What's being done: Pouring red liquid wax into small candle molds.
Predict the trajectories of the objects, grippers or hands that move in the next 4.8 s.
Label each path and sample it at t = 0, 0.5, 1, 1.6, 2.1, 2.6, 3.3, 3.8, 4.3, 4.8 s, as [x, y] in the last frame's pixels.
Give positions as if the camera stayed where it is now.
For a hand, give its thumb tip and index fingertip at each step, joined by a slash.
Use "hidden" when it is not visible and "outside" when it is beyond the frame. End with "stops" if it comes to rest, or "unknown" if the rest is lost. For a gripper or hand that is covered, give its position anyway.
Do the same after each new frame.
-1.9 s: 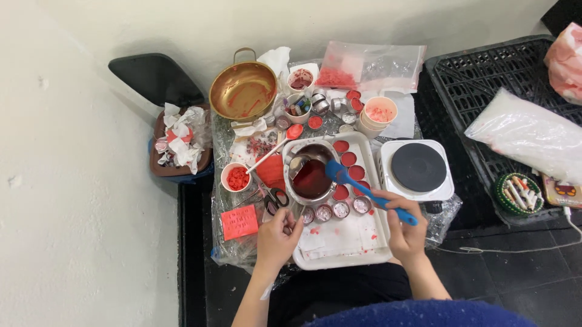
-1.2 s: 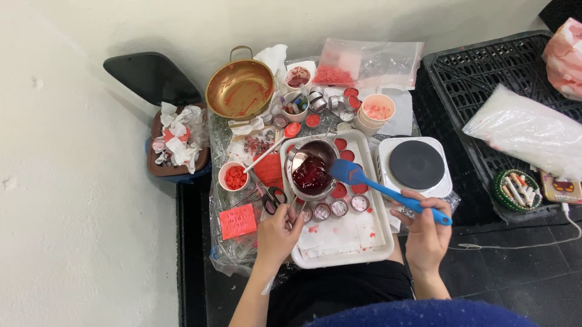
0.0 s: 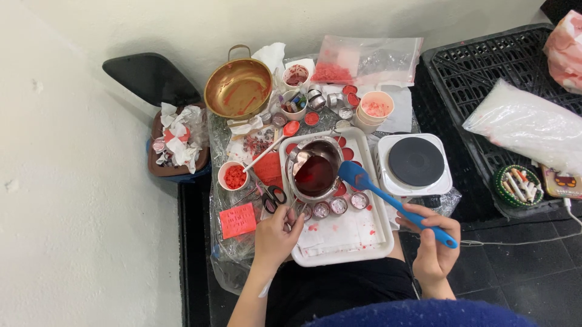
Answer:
blue silicone spatula: [395, 203] [372, 194] [382, 187] [397, 202] [396, 202] [369, 189] [395, 196] [404, 208] [396, 206] [398, 203]
right hand: [429, 226]/[427, 218] [391, 214]/[384, 204] [421, 203]/[416, 195] [433, 225]/[426, 216] [431, 227]/[423, 218] [391, 206]/[386, 198] [435, 215]/[434, 201] [440, 232]/[441, 219] [428, 231]/[427, 218] [431, 221]/[429, 213]

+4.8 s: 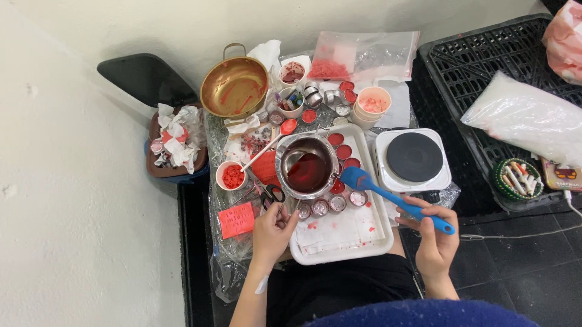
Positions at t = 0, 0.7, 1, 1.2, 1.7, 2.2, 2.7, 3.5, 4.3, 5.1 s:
small steel melting pot: [306, 165] [298, 163] [287, 168] [282, 171] stops
blue silicone spatula: [394, 199] [383, 201] [375, 205] [381, 200] [376, 203] [369, 198] stops
left hand: [298, 213]/[285, 219] [292, 213]/[282, 220] [283, 218]/[274, 225] [280, 221]/[271, 228] [279, 223]/[269, 232] stops
right hand: [426, 216]/[425, 208] [409, 215]/[408, 207] [399, 217]/[397, 211] [401, 214]/[401, 207] [397, 216]/[396, 212] [387, 214]/[384, 210] [383, 224]/[381, 219] [383, 223]/[381, 217] [385, 219]/[382, 214] [385, 215]/[381, 211]

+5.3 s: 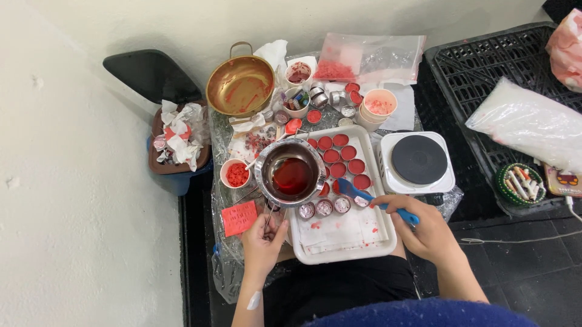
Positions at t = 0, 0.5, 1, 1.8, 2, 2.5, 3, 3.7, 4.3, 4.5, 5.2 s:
small steel melting pot: [290, 173] [289, 172] [289, 173] [291, 173] [293, 173] [292, 172] [292, 172] [326, 164] [337, 161] [341, 160] [343, 156]
blue silicone spatula: [376, 202] [378, 199] [369, 196] [380, 194] [374, 197] [381, 198] [393, 194] [383, 186] [414, 189] [427, 196] [433, 209]
left hand: [285, 222]/[274, 232] [284, 222]/[273, 231] [285, 223]/[274, 231] [287, 223]/[277, 232] [287, 223]/[277, 231] [287, 223]/[277, 231] [287, 222]/[278, 228] [315, 211]/[302, 216] [323, 205]/[310, 213] [327, 203]/[313, 210] [328, 200]/[316, 205]
right hand: [393, 214]/[388, 210] [393, 211]/[389, 207] [384, 208]/[381, 205] [399, 205]/[395, 201] [393, 210]/[390, 205] [397, 209]/[393, 205] [415, 206]/[411, 203] [405, 199]/[401, 192] [457, 206]/[456, 199] [469, 216]/[470, 208] [470, 235]/[475, 229]

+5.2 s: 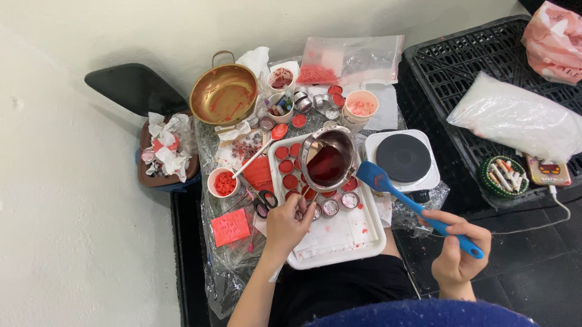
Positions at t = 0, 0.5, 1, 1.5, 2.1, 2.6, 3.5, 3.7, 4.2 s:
small steel melting pot: [327, 160] [330, 162] [330, 162] [324, 160] [328, 161] [328, 161] [275, 179] stops
blue silicone spatula: [416, 207] [395, 197] [374, 187] [407, 195] [410, 205] [405, 204] [391, 200] [388, 203] [385, 193]
left hand: [315, 203]/[303, 210] [316, 206]/[303, 211] [316, 205]/[303, 212] [313, 204]/[300, 209] [314, 204]/[302, 210] [314, 206]/[301, 211] [275, 230]/[265, 241] stops
right hand: [452, 230]/[456, 224] [422, 220]/[424, 214] [402, 197]/[399, 192] [445, 214]/[443, 207] [445, 230]/[445, 222] [436, 225]/[435, 219] [416, 217]/[415, 211] [413, 217]/[412, 213] [399, 208]/[398, 202]

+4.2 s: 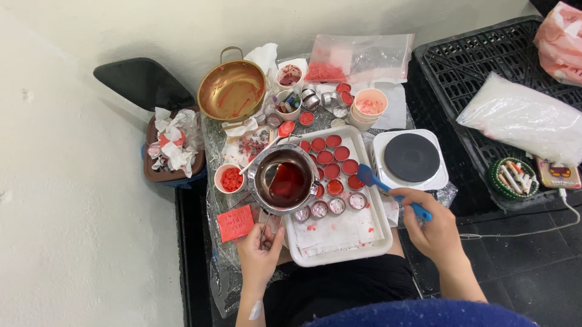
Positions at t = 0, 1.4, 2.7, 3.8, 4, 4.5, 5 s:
small steel melting pot: [284, 179] [272, 177] [284, 157] [290, 156] [289, 157] [279, 161] [266, 170]
blue silicone spatula: [392, 192] [397, 199] [339, 170] [372, 187] [367, 187] [350, 189] [350, 184]
left hand: [282, 229]/[270, 241] [272, 226]/[262, 236] [282, 202]/[272, 212] [283, 202]/[274, 210] [284, 202]/[274, 211] [277, 209]/[269, 217] [269, 221]/[260, 231]
right hand: [406, 207]/[405, 201] [414, 215]/[413, 210] [373, 178]/[367, 174] [403, 207]/[400, 200] [396, 204]/[392, 198] [368, 202]/[368, 197] [369, 195]/[367, 190]

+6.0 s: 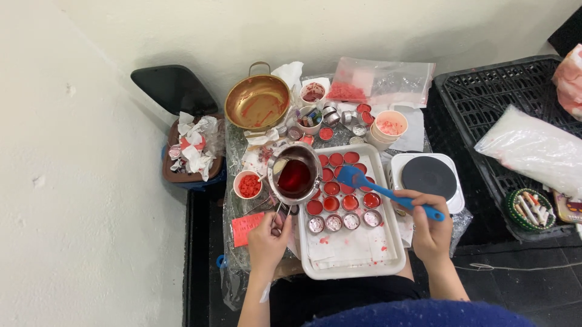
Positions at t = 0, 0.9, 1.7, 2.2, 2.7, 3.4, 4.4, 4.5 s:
small steel melting pot: [295, 173] [311, 167] [311, 166] [307, 166] [293, 169] [290, 172] stops
blue silicone spatula: [387, 193] [374, 188] [389, 201] [379, 202] [363, 199] [362, 199] [378, 198] [394, 196]
left hand: [289, 218]/[280, 227] [303, 211]/[292, 219] [302, 208]/[292, 216] [300, 210]/[289, 219] [292, 216]/[284, 222] [288, 220]/[281, 228] stops
right hand: [418, 206]/[414, 200] [411, 198]/[405, 193] [418, 222]/[414, 215] [405, 222]/[401, 216] [384, 212]/[382, 207] [373, 217]/[370, 209] [401, 209]/[399, 205] [427, 207]/[424, 203]

